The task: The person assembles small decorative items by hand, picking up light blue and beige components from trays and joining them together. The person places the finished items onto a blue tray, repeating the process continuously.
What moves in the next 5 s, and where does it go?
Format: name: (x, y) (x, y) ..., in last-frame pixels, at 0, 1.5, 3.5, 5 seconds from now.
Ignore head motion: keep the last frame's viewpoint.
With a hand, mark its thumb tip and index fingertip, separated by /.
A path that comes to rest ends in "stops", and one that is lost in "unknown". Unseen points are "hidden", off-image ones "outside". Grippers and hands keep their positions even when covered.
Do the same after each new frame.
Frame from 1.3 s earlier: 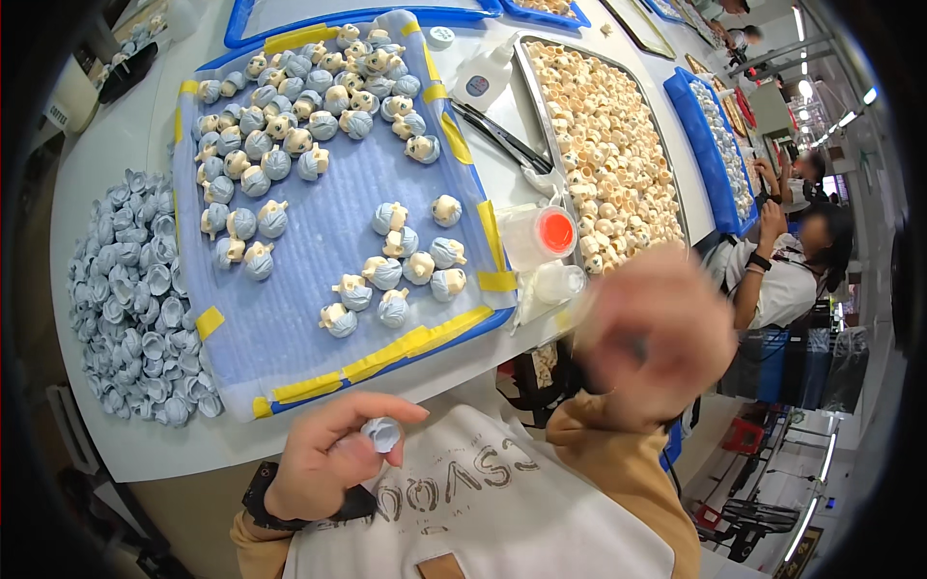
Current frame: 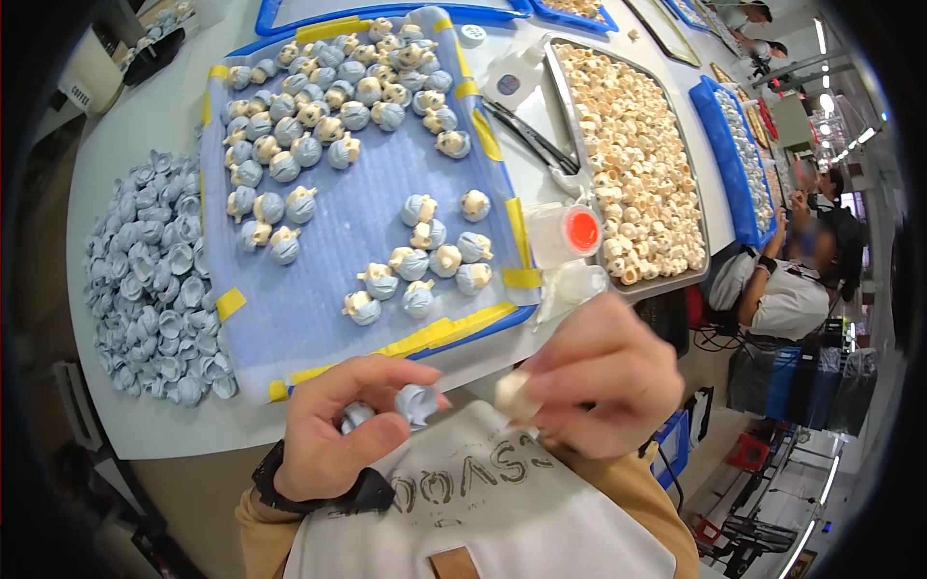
light blue doll hair shell: (416, 404) (433, 292) stops
beige doll head: (516, 394) (441, 285) stops
light blue doll hair shell: (358, 418) hidden (395, 408) (391, 402)
beige doll head: hidden hidden (600, 237) (416, 404)
left hand: (405, 426)/(419, 374) (297, 425)/(348, 418) (387, 433)/(382, 372) (395, 416)/(389, 351)
right hand: (530, 398)/(544, 373) (564, 304)/(574, 250) (607, 248)/(610, 223) (424, 456)/(421, 385)

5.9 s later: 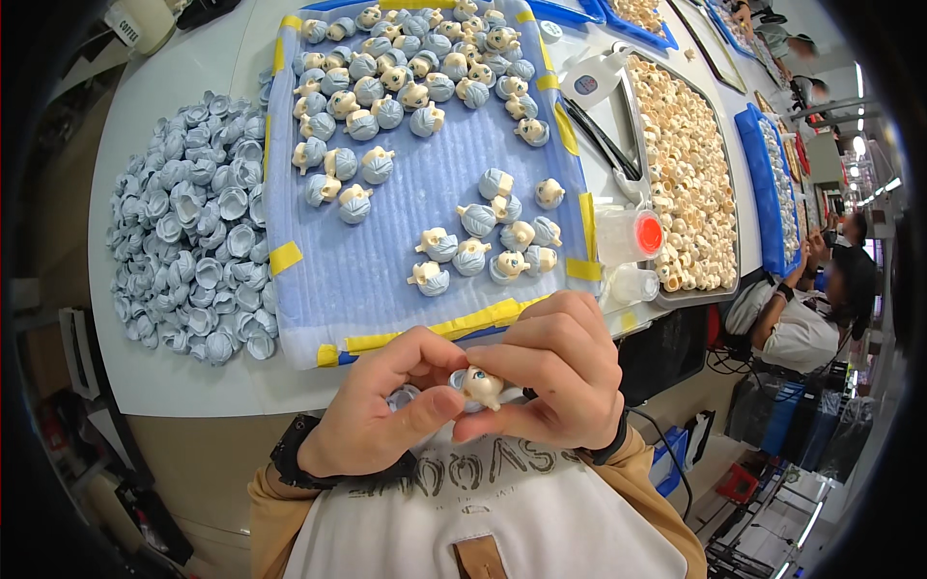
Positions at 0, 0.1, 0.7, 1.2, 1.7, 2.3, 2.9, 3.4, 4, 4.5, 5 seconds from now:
light blue doll hair shell: (462, 386) (461, 386) (473, 292) stops
beige doll head: (481, 385) (480, 383) (477, 288) stops
light blue doll hair shell: (401, 398) (400, 396) (415, 376) (428, 359) (500, 409) (492, 405) (479, 392) (484, 391) (502, 373) (487, 398) (470, 391)
beige doll head: hidden hidden hidden hidden (553, 421) (614, 317) (649, 237) (643, 229) (584, 371) (486, 404) (463, 395)
left hand: (456, 397)/(465, 369) (450, 390)/(461, 366) (429, 435)/(424, 371) (409, 366)/(420, 308) (486, 434)/(513, 394) (472, 411)/(506, 390) (456, 404)/(481, 369) (462, 416)/(483, 370) (482, 408)/(483, 338) (466, 411)/(463, 364) (454, 367)/(438, 302)
right hand: (459, 426)/(478, 357) (456, 421)/(475, 352) (547, 332)/(551, 284) (686, 263)/(688, 243) (562, 458)/(584, 409) (621, 359)/(640, 323) (657, 252)/(663, 225) (646, 242)/(660, 222) (580, 383)/(616, 335) (508, 424)/(521, 377) (475, 407)/(501, 357)

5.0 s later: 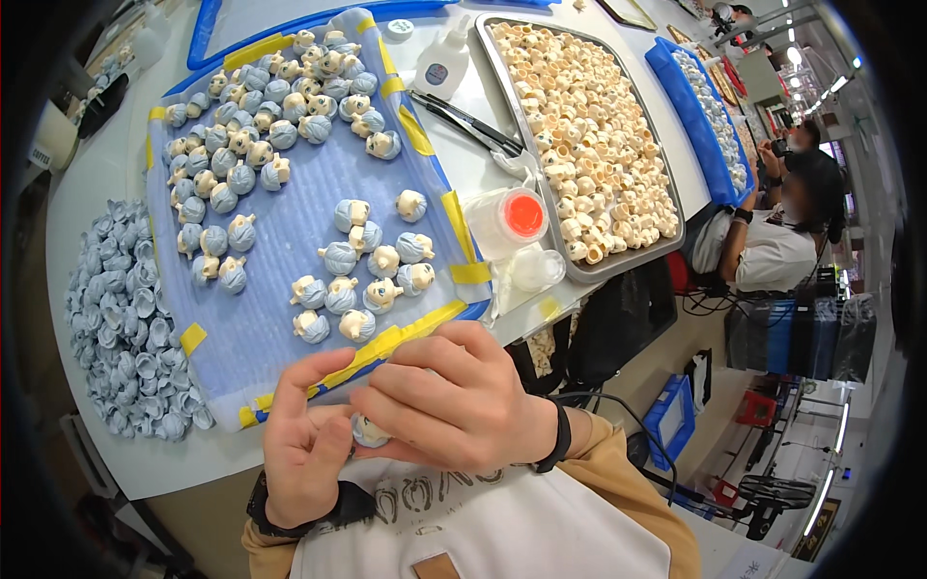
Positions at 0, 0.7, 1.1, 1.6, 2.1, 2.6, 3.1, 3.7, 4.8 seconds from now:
light blue doll hair shell: (361, 431) (360, 311) stops
beige doll head: (374, 430) (388, 292) stops
beige doll head: hidden hidden hidden hidden hidden (630, 218) (657, 195) (648, 242) (576, 236)
bunch of light blue hair shells: hidden (115, 426) (115, 426) (139, 446) (165, 453) (151, 437) (146, 458) (116, 487) (198, 409)
left hand: (339, 411)/(326, 347) (179, 449)/(111, 432) (188, 426)/(116, 409) (192, 431)/(144, 428) (176, 435)/(153, 435) (162, 437)/(135, 422) (157, 440)/(143, 432) (144, 465)/(131, 442) (165, 384)/(203, 341)
right hand: (374, 444)/(377, 395) (410, 319)/(382, 243) (423, 330)/(395, 276) (599, 275)/(601, 245) (595, 279)/(601, 252) (631, 218)/(634, 201) (663, 198)/(660, 179) (652, 255)/(648, 223) (571, 261)/(588, 219)

